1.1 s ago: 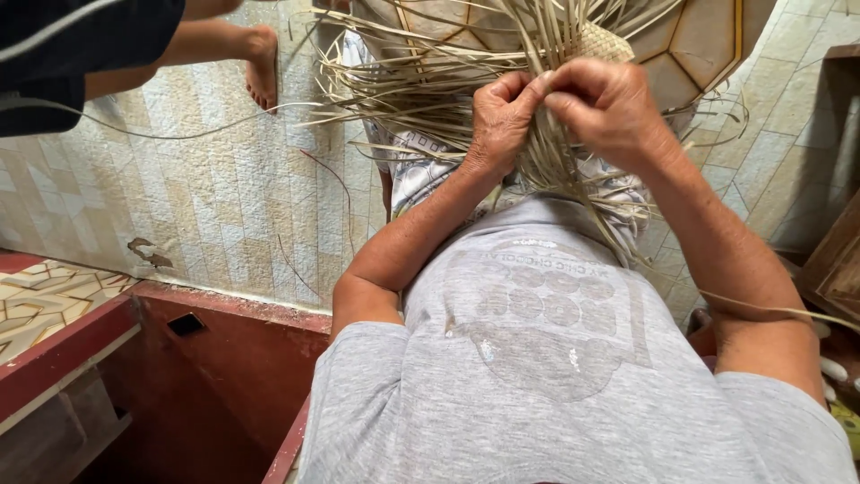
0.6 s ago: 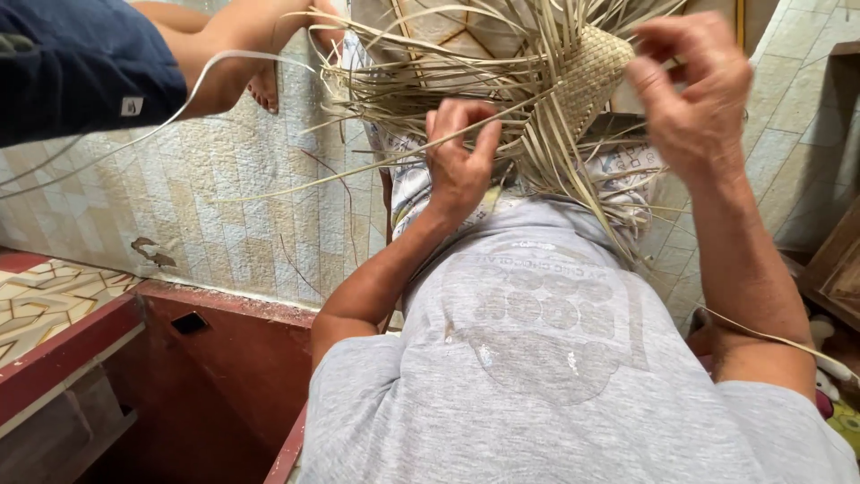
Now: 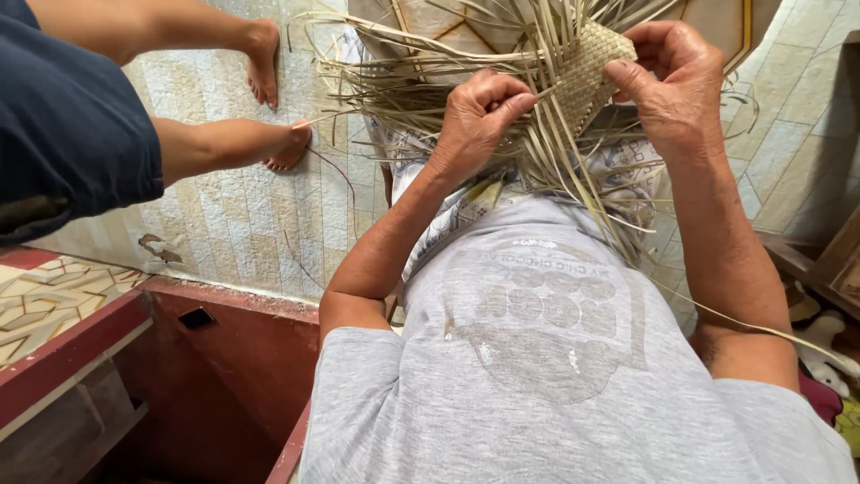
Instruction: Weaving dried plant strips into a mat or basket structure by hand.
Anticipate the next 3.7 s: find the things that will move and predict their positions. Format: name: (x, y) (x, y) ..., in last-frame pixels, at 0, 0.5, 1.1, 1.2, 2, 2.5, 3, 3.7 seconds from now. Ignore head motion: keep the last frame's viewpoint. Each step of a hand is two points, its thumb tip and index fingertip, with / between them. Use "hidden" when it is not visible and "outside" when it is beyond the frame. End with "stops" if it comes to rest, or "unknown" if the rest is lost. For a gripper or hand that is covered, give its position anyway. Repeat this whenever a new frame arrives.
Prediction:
left hand: (533, 99)/(534, 101) (536, 110)/(545, 107) (545, 93)/(540, 90) (544, 96)/(546, 87) (547, 100)/(546, 104) (554, 113)/(555, 107) (547, 113)/(548, 119) (550, 104)/(556, 104)
right hand: (608, 63)/(625, 42) (585, 71)/(589, 65) (542, 87)/(551, 91) (544, 82)/(553, 90) (577, 139)/(570, 141) (566, 132)/(568, 141) (586, 88)/(570, 69) (569, 115)/(568, 120)

